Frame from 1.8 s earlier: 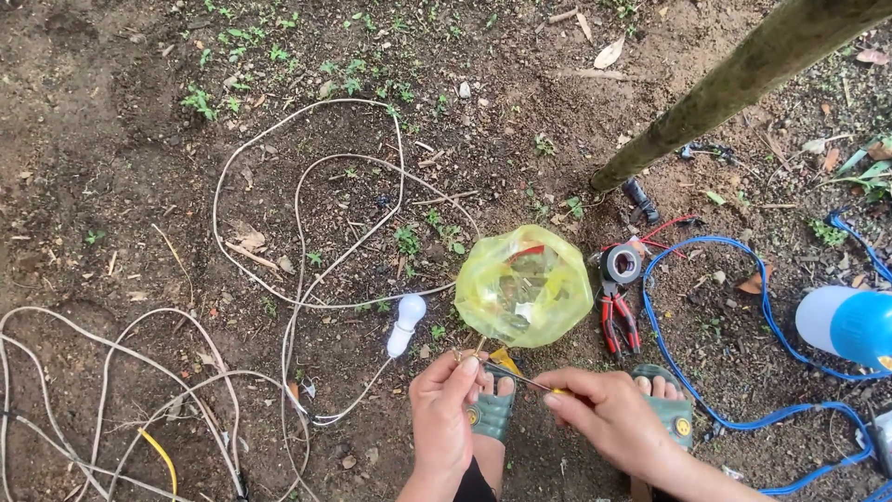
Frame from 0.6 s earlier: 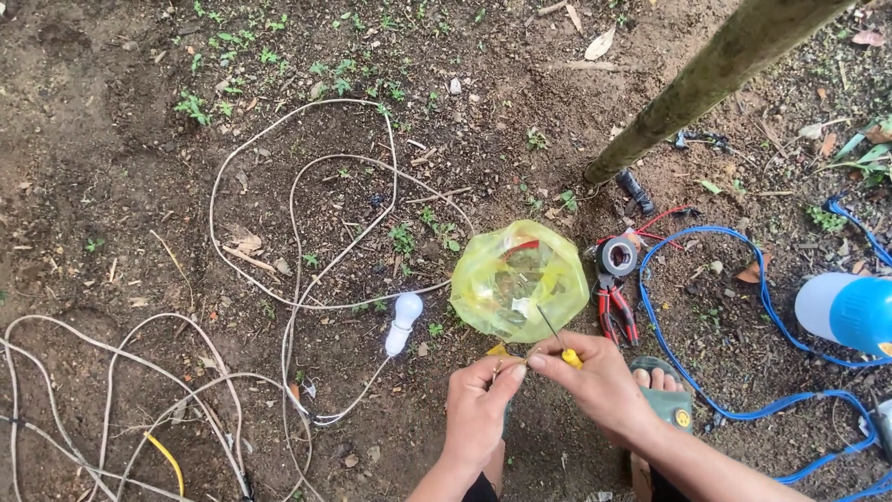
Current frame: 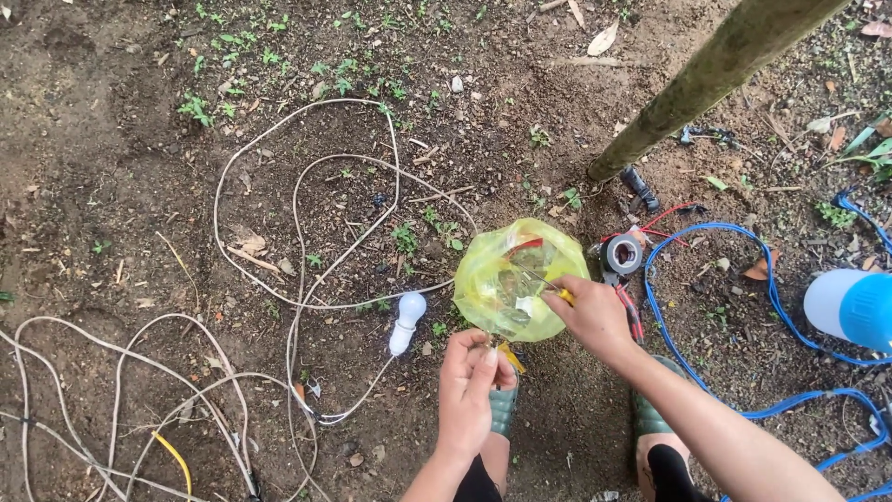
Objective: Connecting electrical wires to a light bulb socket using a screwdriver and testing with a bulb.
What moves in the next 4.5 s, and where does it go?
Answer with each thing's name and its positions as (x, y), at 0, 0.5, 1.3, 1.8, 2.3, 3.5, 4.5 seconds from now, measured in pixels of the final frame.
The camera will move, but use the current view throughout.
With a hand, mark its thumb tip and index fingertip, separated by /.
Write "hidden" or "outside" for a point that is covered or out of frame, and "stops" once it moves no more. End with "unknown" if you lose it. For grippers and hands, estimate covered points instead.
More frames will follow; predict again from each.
yellow and red screwdriver: (562, 291) (565, 329) (556, 379) (561, 382) (562, 383) (566, 375) (566, 375)
white cable with stripped end: (493, 344) (490, 364) (500, 373) (510, 370) (497, 375) (495, 380) (494, 383)
left hand: (492, 354)/(492, 339) (486, 364)/(492, 355) (500, 371)/(504, 364) (513, 370)/(519, 371) (494, 364)/(505, 367) (494, 370)/(502, 377) (491, 369)/(501, 376)
right hand: (550, 296)/(557, 290) (577, 343)/(564, 338) (569, 390)/(561, 387) (573, 390)/(573, 393) (558, 394)/(553, 370) (560, 386)/(572, 371) (565, 382)/(574, 371)

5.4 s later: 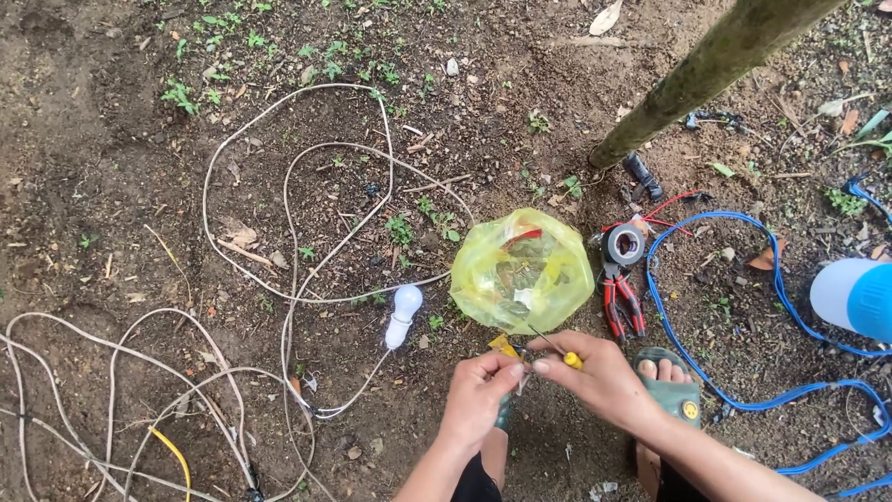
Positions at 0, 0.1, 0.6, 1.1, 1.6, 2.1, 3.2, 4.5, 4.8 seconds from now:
yellow and red screwdriver: (567, 357) (562, 357) (614, 298) (579, 313) (570, 298) stops
white cable with stripped end: (525, 374) (531, 382) (537, 379) (517, 361) (508, 365) (518, 375) (522, 391) stops
left hand: (520, 372)/(526, 373) (528, 379)/(531, 383) (533, 392)/(537, 390) (516, 379)/(515, 374) (508, 378)/(514, 372) (516, 396)/(521, 390) (521, 408)/(523, 415) (526, 419)/(525, 430) (531, 421)/(526, 430)
right hand: (542, 370)/(538, 352) (535, 370)/(533, 366) (578, 301)/(574, 305) (570, 319)/(576, 304) (531, 379)/(520, 353) (539, 393)/(533, 382) (538, 413)/(549, 421) (570, 410)/(562, 382) (556, 420)/(561, 412)

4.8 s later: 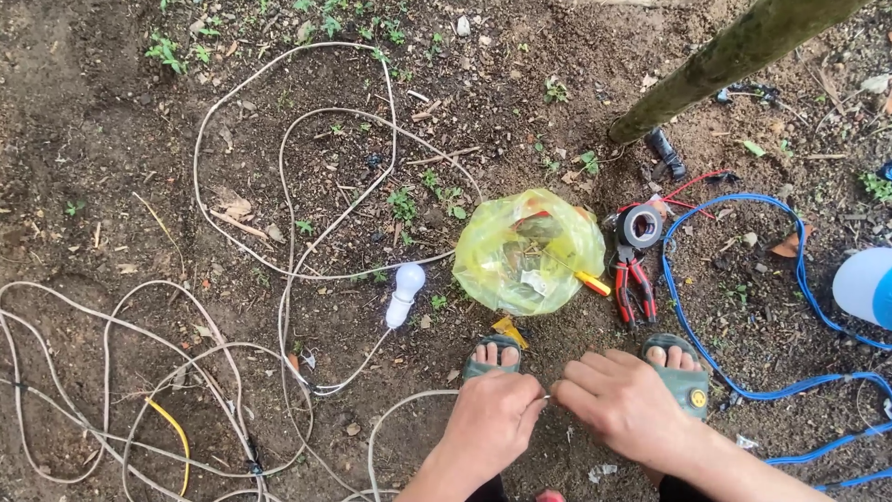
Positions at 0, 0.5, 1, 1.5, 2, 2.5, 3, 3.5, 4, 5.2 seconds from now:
small white light bulb: (410, 279) (410, 279) (449, 298) (557, 354) (562, 362) (571, 359) (582, 356) (587, 295) (557, 242) (557, 242)
white bulb socket: (399, 307) (398, 308) (430, 320) (523, 371) (521, 375) (524, 372) (528, 374) (514, 348) (525, 350) (538, 368)
white socket cap: (394, 319) (392, 320) (425, 330) hidden hidden hidden hidden hidden (504, 362) (514, 371)
long beige cable with taped splice: (311, 389) (311, 389) (325, 388) (347, 392) (350, 393) (367, 390) (372, 384) (378, 395) (374, 390) (390, 382)
white cable with stripped end: (544, 399) (558, 342) (501, 300) stops
left hand: (536, 399)/(530, 408) (436, 324)/(426, 306) (436, 330)/(427, 307) (522, 373)/(511, 353) (521, 396)/(509, 356) (534, 397)/(521, 362) (531, 371)/(521, 337) (506, 353)/(514, 335) (519, 382)/(511, 315) (546, 387)/(521, 354)
right hand: (562, 400)/(568, 392) (572, 350)/(577, 359) (557, 330)/(555, 317) (546, 359)/(548, 355) (563, 395)/(543, 343) (564, 378)/(548, 341) (584, 380)/(561, 339) (584, 320)/(585, 282) (563, 295)/(561, 274) (545, 388)/(540, 353)

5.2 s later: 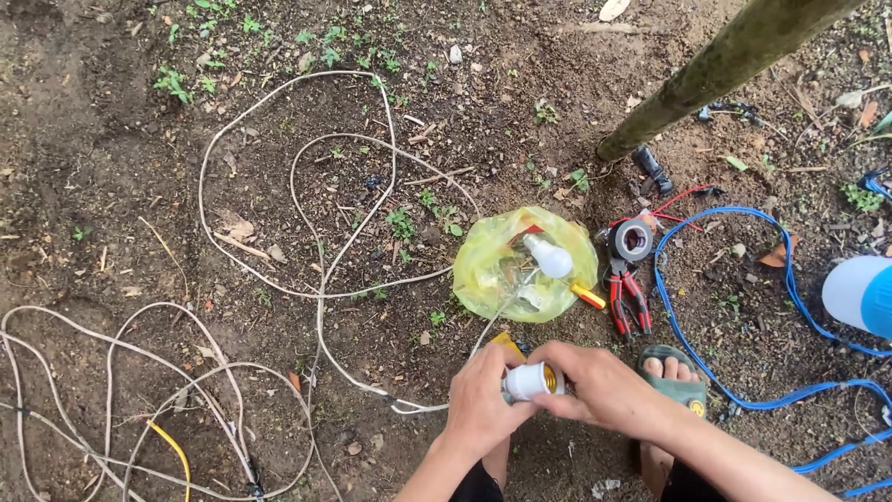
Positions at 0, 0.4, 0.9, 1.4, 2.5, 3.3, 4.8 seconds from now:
yellow and red screwdriver: (580, 291) (580, 291) (580, 291) (580, 291) (577, 302) (585, 380) (534, 397)
white bulb socket: (532, 382) (544, 396) (548, 408) (549, 403) (482, 360) (456, 350) (457, 351)
long beige cable with taped splice: (390, 399) (391, 409) (397, 415) (386, 414) (401, 417) (411, 418) (419, 416)
left hand: (544, 402)/(519, 370) (546, 431)/(538, 391) (533, 429)/(548, 429) (548, 433)/(536, 415) (500, 373)/(495, 342) (436, 345)/(469, 337) (438, 345)/(471, 332)
right hand: (542, 403)/(536, 369) (550, 407)/(543, 381) (547, 416)/(546, 399) (551, 413)/(549, 392) (592, 323)/(598, 310) (600, 394)/(581, 392) (541, 410)/(527, 422)

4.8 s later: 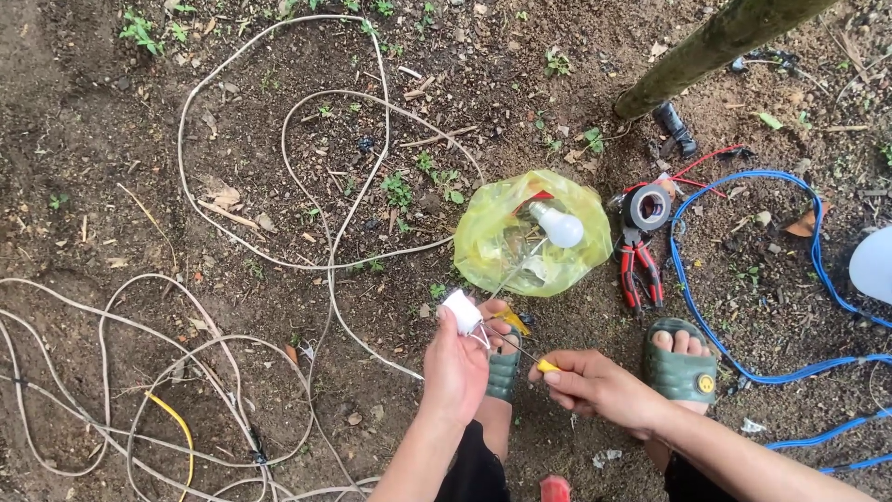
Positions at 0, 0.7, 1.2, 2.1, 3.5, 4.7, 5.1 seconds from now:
yellow and red screwdriver: (541, 364) (539, 354) (543, 364) (546, 337) (552, 352) (536, 368) (532, 370)
right hand: (547, 374)/(531, 385) (550, 363)/(533, 358) (541, 379)/(541, 377) (551, 347)/(542, 328) (548, 366)/(557, 352) (539, 377)/(526, 380) (538, 378)/(524, 390)

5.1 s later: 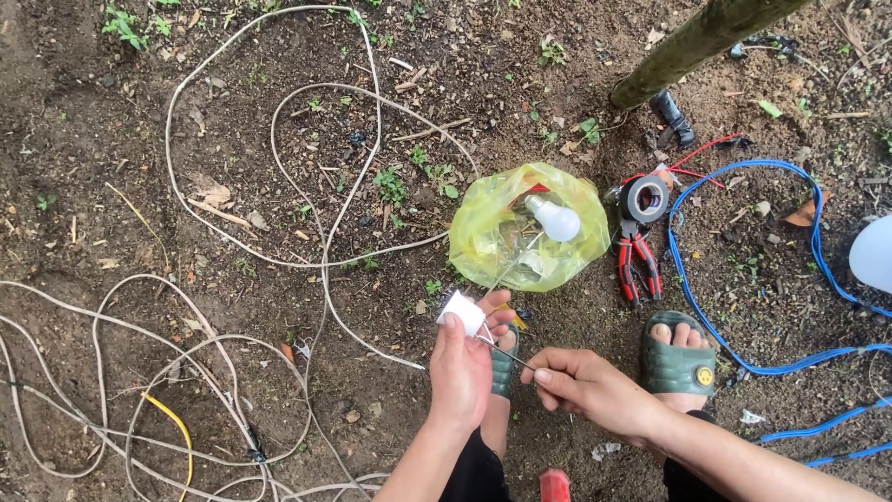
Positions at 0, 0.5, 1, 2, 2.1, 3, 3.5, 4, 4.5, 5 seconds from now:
yellow and red screwdriver: (532, 368) (537, 368) (535, 372) (585, 339) (575, 328) (590, 324) (605, 317) (591, 266) (519, 370) (584, 317)
white bulb socket: (463, 314) (461, 314) (462, 316) (494, 324) (530, 350) (567, 343) (586, 330) (550, 261) (534, 237) (534, 237)
white socket cap: hidden hidden hidden hidden hidden (448, 398) (469, 391) (487, 384) (504, 378) (552, 328)
long beige cable with taped splice: (424, 368) (425, 365) (427, 371) (426, 377) (426, 377) (419, 372) (444, 370) (433, 377) (434, 363) (423, 370)
left hand: (445, 310)/(481, 291) (448, 312)/(482, 292) (448, 312)/(481, 292) (483, 318)/(506, 305) (521, 335)/(543, 334) (542, 362)/(546, 375) (540, 361)/(557, 361) (515, 332)/(529, 319) (492, 302)/(498, 284) (517, 364)/(513, 350)
right hand: (539, 374)/(524, 386) (538, 383)/(533, 386) (535, 385)/(534, 390) (544, 355)/(539, 324) (541, 346)/(535, 316) (566, 320)/(554, 333) (586, 299)/(559, 321) (577, 259)/(571, 267) (499, 408)/(496, 347) (549, 333)/(543, 320)

